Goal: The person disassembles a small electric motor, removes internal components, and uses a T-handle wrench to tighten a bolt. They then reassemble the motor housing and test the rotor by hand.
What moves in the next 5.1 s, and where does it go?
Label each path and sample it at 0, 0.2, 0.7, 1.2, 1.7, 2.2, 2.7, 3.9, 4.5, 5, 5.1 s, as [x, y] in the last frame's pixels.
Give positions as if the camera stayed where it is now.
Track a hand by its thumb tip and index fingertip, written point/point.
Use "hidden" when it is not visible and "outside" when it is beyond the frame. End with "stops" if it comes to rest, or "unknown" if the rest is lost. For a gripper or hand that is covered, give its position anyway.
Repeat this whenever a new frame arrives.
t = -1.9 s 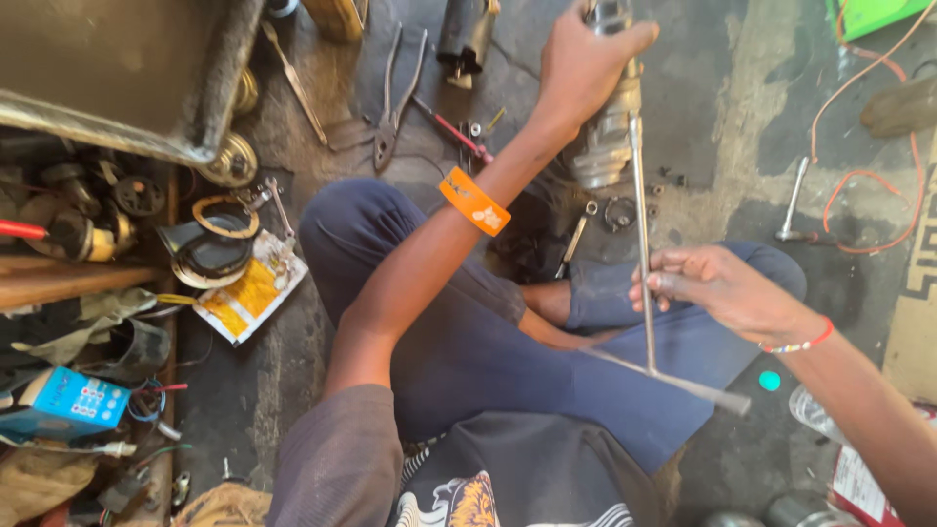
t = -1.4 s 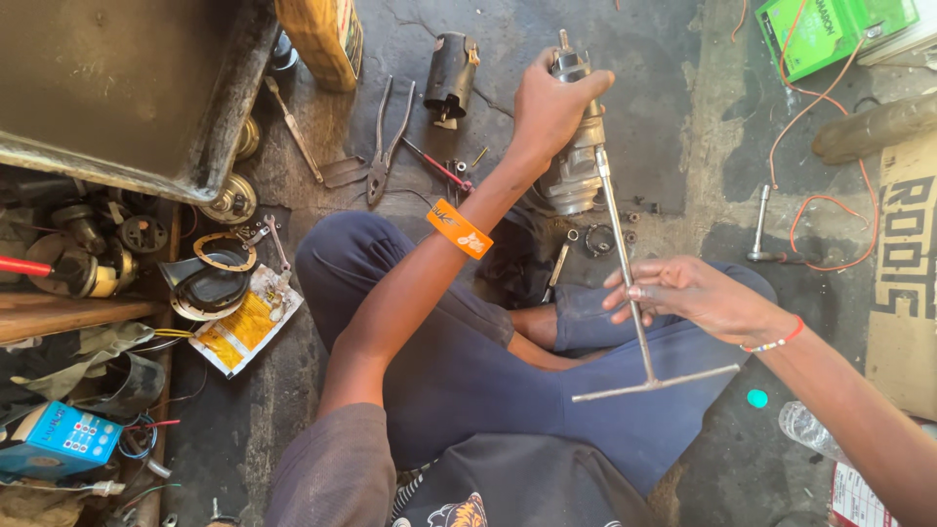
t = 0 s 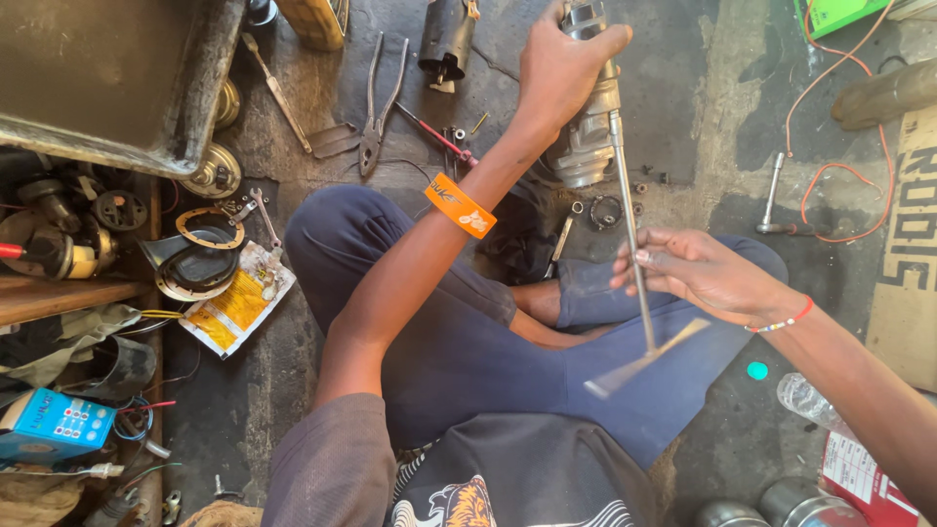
T-handle socket wrench: [632, 243] [633, 244] [635, 238] [646, 242] [641, 244] [646, 239] [654, 243] [636, 319] [558, 361] stops
left hand: [622, 35]/[596, 25] [624, 34]/[592, 25] [623, 34]/[594, 28] [624, 36]/[595, 34] [626, 34]/[596, 36] [626, 31]/[595, 38] [626, 30]/[598, 44] [633, 30]/[597, 49] unknown
right hand: [642, 259]/[625, 264] [640, 263]/[628, 257] [634, 259]/[618, 256] [634, 262]/[639, 256] [647, 244]/[625, 248] [630, 249]/[619, 253] [655, 235]/[640, 231] [622, 325]/[623, 318] [682, 289]/[730, 250] [735, 282]/[748, 270] [665, 258]/[675, 237]

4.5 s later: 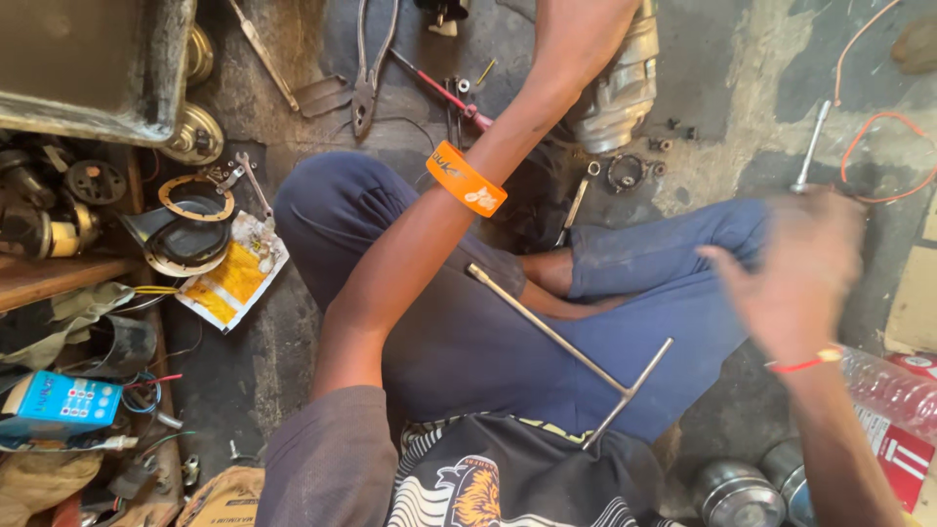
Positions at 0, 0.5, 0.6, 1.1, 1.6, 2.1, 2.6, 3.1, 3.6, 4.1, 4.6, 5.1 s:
silver and black starter motor: [627, 56] [630, 56] [630, 56] [630, 56] [630, 56] [630, 56] [630, 56] [630, 56] [614, 34] [608, 37] [609, 45] [604, 45]
dark cloth rag: [530, 201] [530, 201] [530, 201] [562, 221] [566, 252] [629, 258] [626, 286] [614, 247] [531, 197] stops
small steel bolt: hidden [666, 53] [666, 53] [666, 53] [666, 53] [666, 53] [666, 53] [666, 53] [663, 47] [688, 114] [659, 132] [659, 132]
right hand: [703, 258]/[761, 215] [762, 249]/[777, 236] [687, 224]/[699, 200] [573, 210]/[559, 186] [563, 298]/[583, 223] [650, 263]/[630, 239] [585, 289]/[604, 251] [606, 212]/[605, 180] [660, 54]/[664, 50] [682, 132]/[684, 139] [684, 187]/[677, 192] [624, 403]/[601, 349]

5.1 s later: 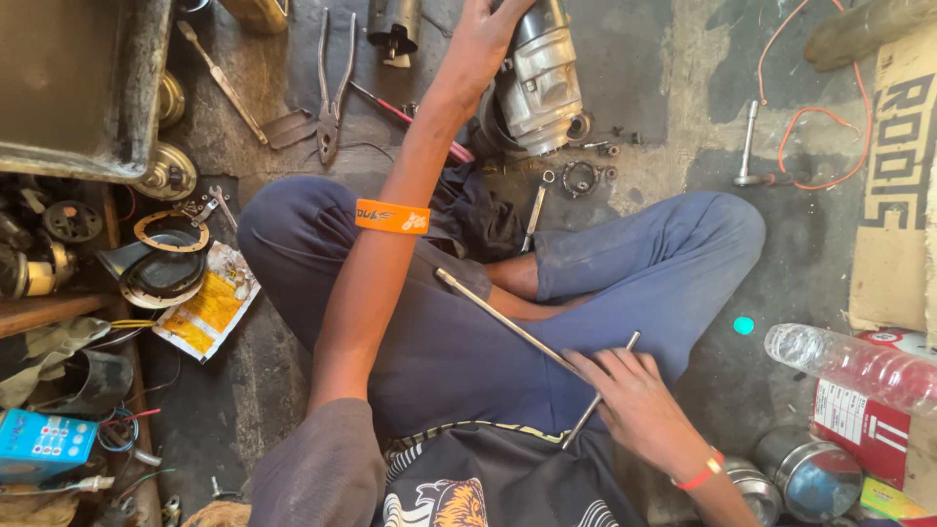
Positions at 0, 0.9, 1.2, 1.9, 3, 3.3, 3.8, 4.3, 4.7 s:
T-handle socket wrench: [524, 335] [578, 224] [570, 223] [565, 214] [556, 220] [556, 225] [568, 224] [564, 226] [564, 231]
silver and black starter motor: [539, 70] [541, 66] [539, 66] [544, 68] [548, 69] [551, 71] [561, 66] stops
left hand: outside outside outside outside outside outside outside/[547, 9] outside outside
right hand: [601, 406]/[572, 355] [631, 307]/[601, 312] [610, 307]/[582, 315] [589, 290]/[588, 303] [585, 305]/[561, 311] [585, 305]/[556, 311] [560, 328]/[580, 281] [568, 349]/[540, 335] [581, 352]/[550, 366]

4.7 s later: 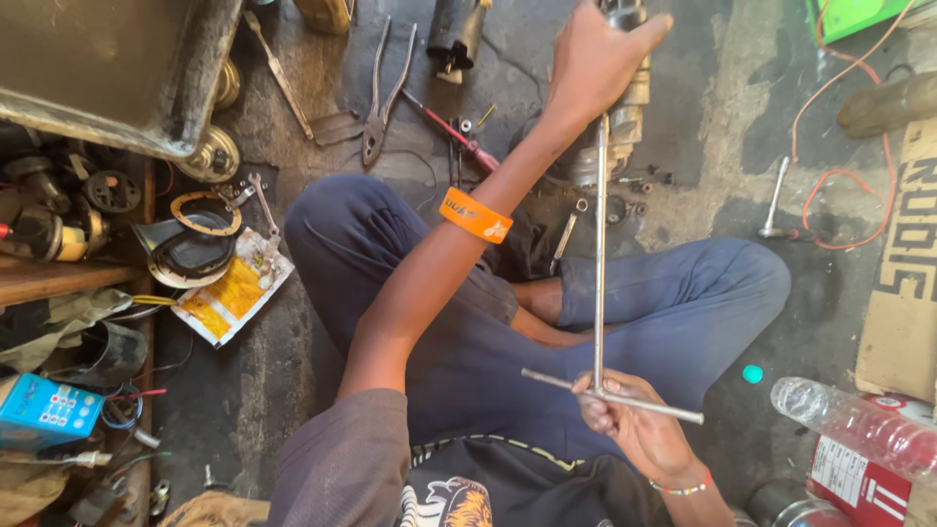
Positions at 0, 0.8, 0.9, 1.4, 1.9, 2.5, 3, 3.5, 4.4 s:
left hand: [664, 22]/[623, 24] [657, 28]/[612, 7] [657, 28]/[610, 8] [655, 29]/[615, 8] [653, 30]/[614, 4] [647, 30]/[614, 9] [647, 24]/[616, 12] [643, 28]/[619, 23] [645, 16]/[609, 19]
right hand: [610, 380]/[576, 391] [602, 371]/[588, 356] [600, 363]/[581, 342] [596, 331]/[575, 324] [602, 332]/[589, 328] [609, 324]/[589, 318] [612, 322]/[582, 305] [595, 321]/[590, 281] [607, 368]/[568, 326]

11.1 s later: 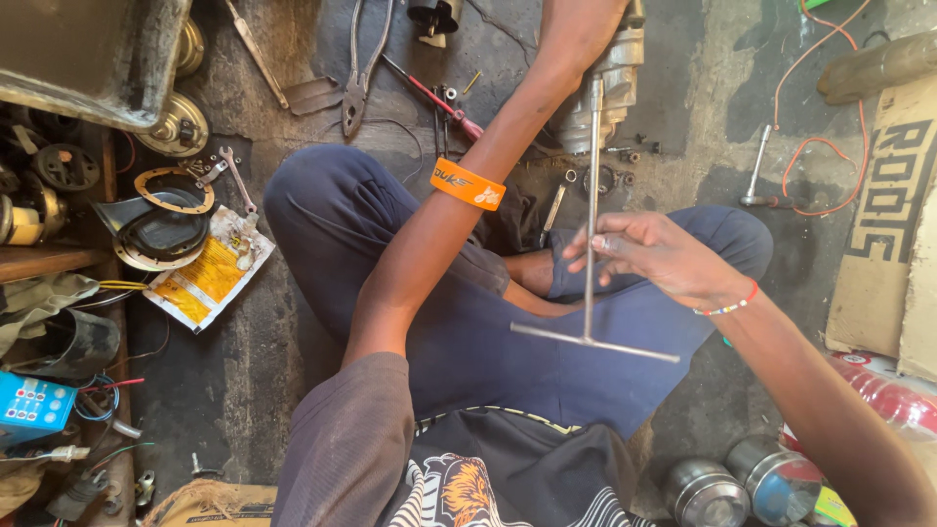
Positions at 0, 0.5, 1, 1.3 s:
left hand: outside/[609, 15] outside/[609, 13] outside/[611, 3] outside
right hand: [597, 243]/[577, 249] [589, 243]/[581, 239] [592, 247]/[584, 238] [578, 245]/[577, 242]

